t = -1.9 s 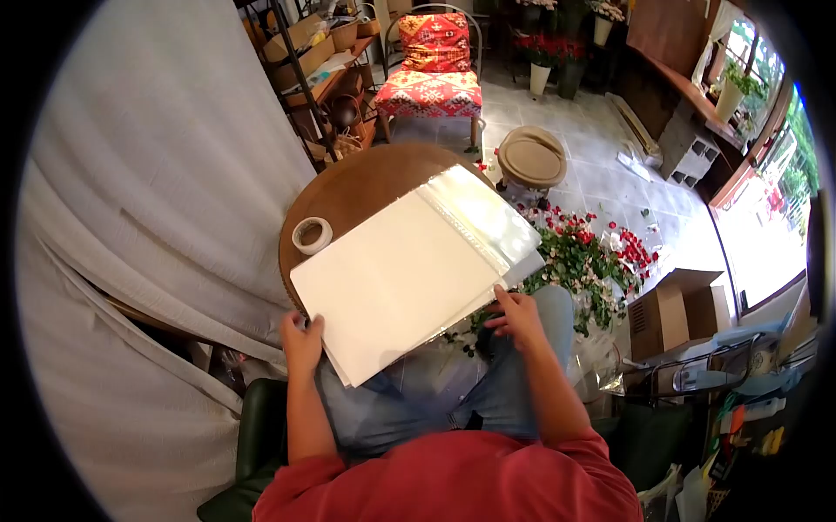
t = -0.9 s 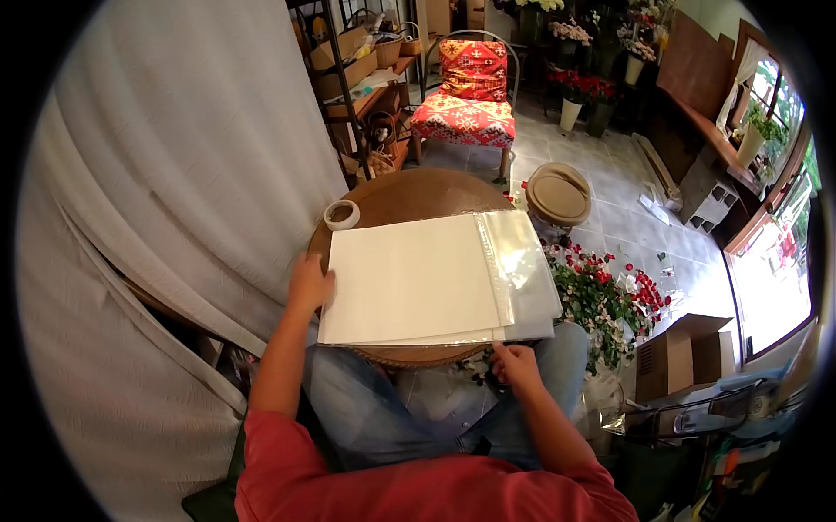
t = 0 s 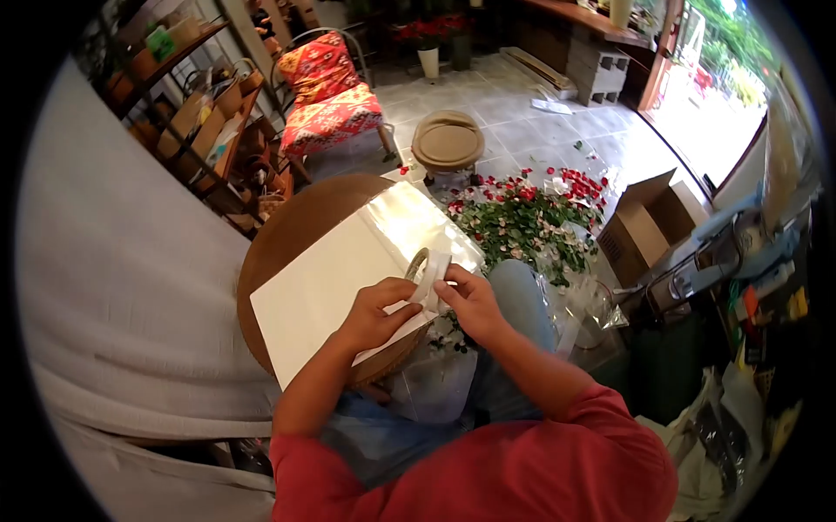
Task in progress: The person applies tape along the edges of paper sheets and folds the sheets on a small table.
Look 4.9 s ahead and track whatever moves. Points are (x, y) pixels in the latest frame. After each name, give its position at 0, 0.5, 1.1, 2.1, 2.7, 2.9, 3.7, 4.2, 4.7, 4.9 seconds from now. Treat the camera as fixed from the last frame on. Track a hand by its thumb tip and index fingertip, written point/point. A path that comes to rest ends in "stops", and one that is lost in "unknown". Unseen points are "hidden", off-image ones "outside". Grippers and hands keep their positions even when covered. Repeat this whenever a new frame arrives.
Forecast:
stack of white paper sheets in clear sleeves: (353, 277) (353, 277) (353, 277) (353, 277) (359, 293) (370, 309) (312, 253) (356, 281) stops
larger white tape roll: (434, 275) (493, 261) (456, 337) (422, 391) hidden hidden hidden hidden hidden hidden
smaller white tape roll: (418, 271) (276, 241) stops
left hand: (416, 308)/(420, 295) (291, 246)/(283, 238) (444, 352)/(441, 334) (425, 405)/(414, 393) (287, 387)/(282, 386) (292, 383)/(289, 374) (248, 347)/(242, 344) (265, 329)/(267, 329) (278, 324)/(273, 329) (276, 327)/(262, 324)
right hand: (436, 286)/(426, 273) (483, 303)/(467, 295) (456, 355)/(453, 343) (440, 404)/(434, 389) (451, 237)/(463, 243) (458, 252)/(461, 252) (417, 227)/(419, 215) (437, 222)/(442, 216) (435, 224)/(455, 216) (463, 194)/(475, 205)

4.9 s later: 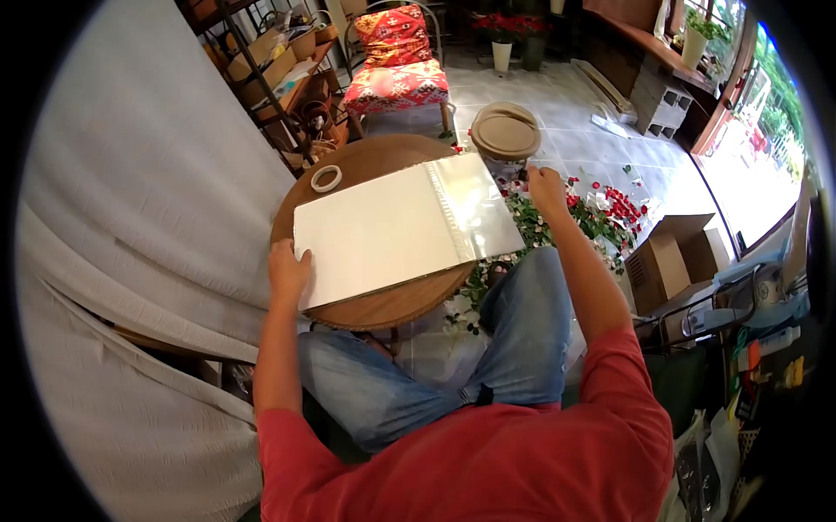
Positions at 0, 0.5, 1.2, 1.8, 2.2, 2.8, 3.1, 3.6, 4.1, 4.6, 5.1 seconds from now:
larger white tape roll: hidden (433, 240) (391, 248) (420, 244) (482, 238) (492, 252) (489, 256) (474, 248) (468, 251) (469, 252) (487, 255)
left hand: (308, 253)/(294, 248) (424, 268)/(413, 236) (372, 260)/(365, 257) (303, 277)/(293, 275) (301, 295)/(294, 292) (298, 299)/(293, 297) (298, 301)/(293, 299) (297, 298)/(293, 298) (298, 303)/(292, 303) stops
right hand: (518, 170)/(526, 184) (445, 268)/(428, 246) (393, 264)/(391, 252) (400, 241)/(403, 242) (477, 234)/(478, 231) (471, 253)/(481, 249) stops

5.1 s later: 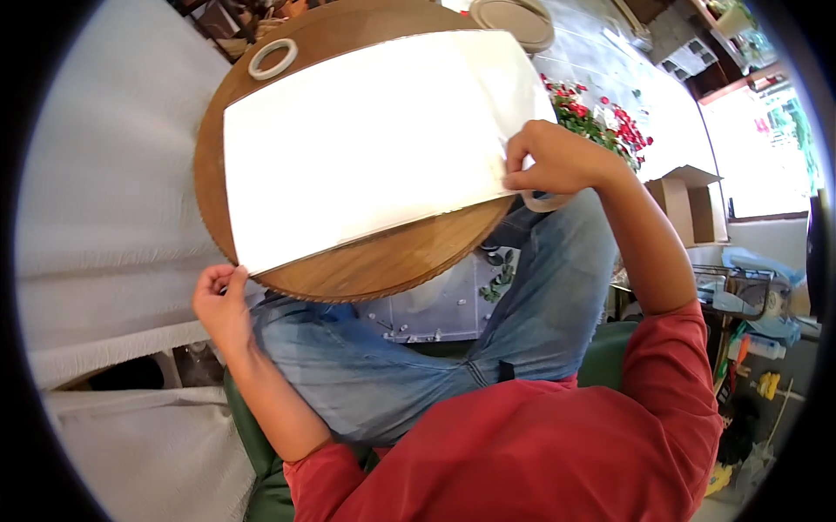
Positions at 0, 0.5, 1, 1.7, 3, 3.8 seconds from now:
left hand: (241, 269)/(232, 269) (238, 267)/(230, 270) (239, 265)/(231, 269) (241, 265)/(233, 271) (516, 250)/(490, 184) (362, 253)/(343, 199)

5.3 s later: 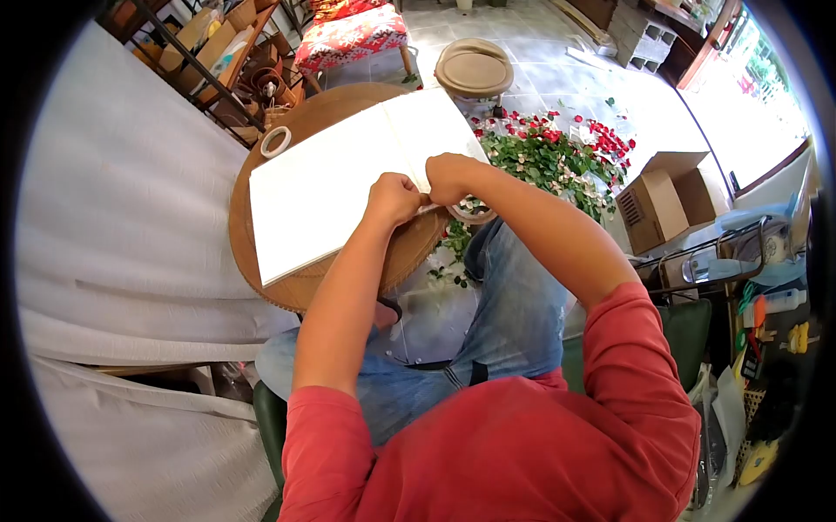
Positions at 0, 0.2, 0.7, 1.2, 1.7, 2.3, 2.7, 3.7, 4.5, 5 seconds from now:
larger white tape roll: (472, 209) (474, 213) (476, 284) (454, 320) (459, 321) (400, 310) (355, 277) stops
left hand: (427, 203)/(413, 204) (428, 199)/(411, 202) (443, 257)/(443, 257) (445, 303)/(446, 307) (440, 313)/(433, 304) (398, 323)/(395, 306) (335, 280)/(322, 276) (288, 292)/(280, 288) (268, 296)/(262, 292) unknown
right hand: (437, 201)/(446, 192) (438, 200)/(447, 196) (465, 269)/(452, 257) (454, 326)/(427, 286) (452, 325)/(444, 303) (411, 300)/(402, 285) (688, 472)/(597, 502) (665, 489)/(604, 489) (639, 226)/(649, 222) unknown

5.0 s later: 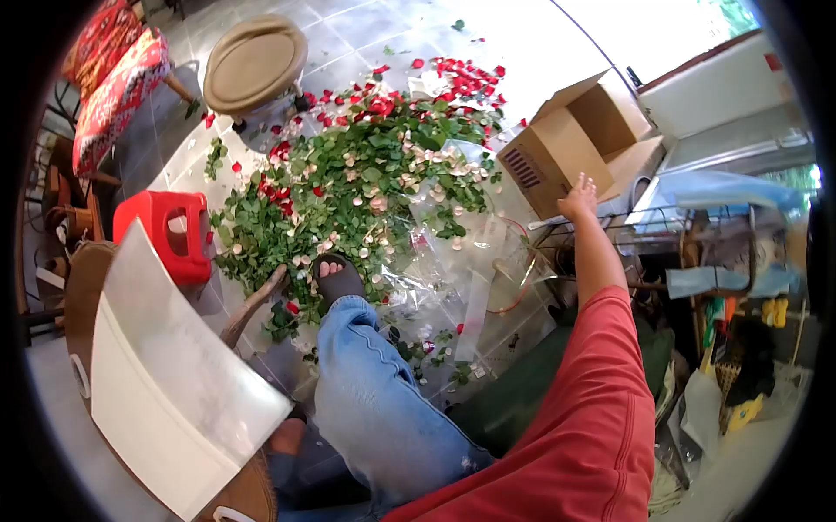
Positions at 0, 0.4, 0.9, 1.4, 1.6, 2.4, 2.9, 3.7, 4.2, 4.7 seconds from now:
brown cardboard box: (577, 149) (559, 147) (530, 145) (483, 210) (481, 212) (481, 212) (475, 223) outside stops
single white paper sheet in clear sleeve: hidden hidden hidden hidden hidden hidden hidden (161, 415) (162, 419) (157, 464)

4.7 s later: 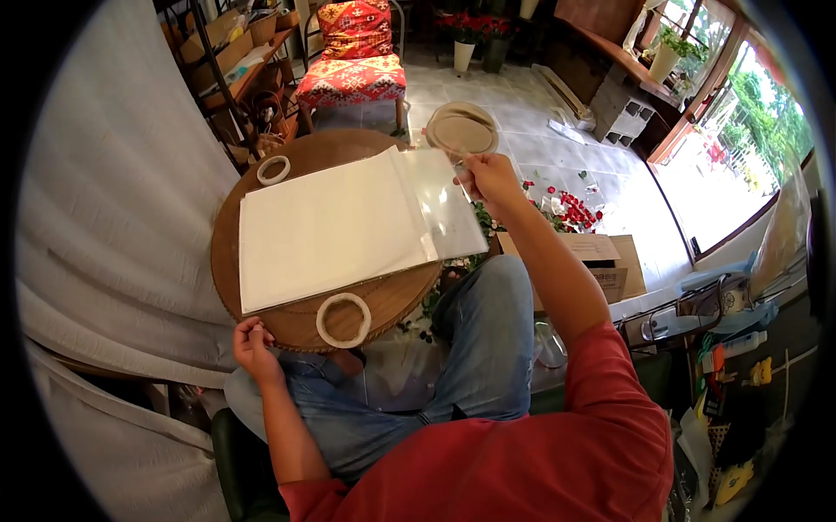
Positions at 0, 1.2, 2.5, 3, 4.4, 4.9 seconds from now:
single white paper sheet in clear sleeve: (358, 227) (449, 202) (552, 260) stops
left hand: (254, 325)/(255, 318) (412, 260)/(408, 260) (448, 300)/(448, 277) (439, 315)/(439, 293) (440, 342)/(442, 319) (365, 377)/(360, 359)
right hand: (465, 154)/(462, 168) (574, 166)/(569, 176) (582, 282)/(585, 283) (572, 295)/(589, 310) (546, 273)/(562, 262) (543, 272)/(559, 261)

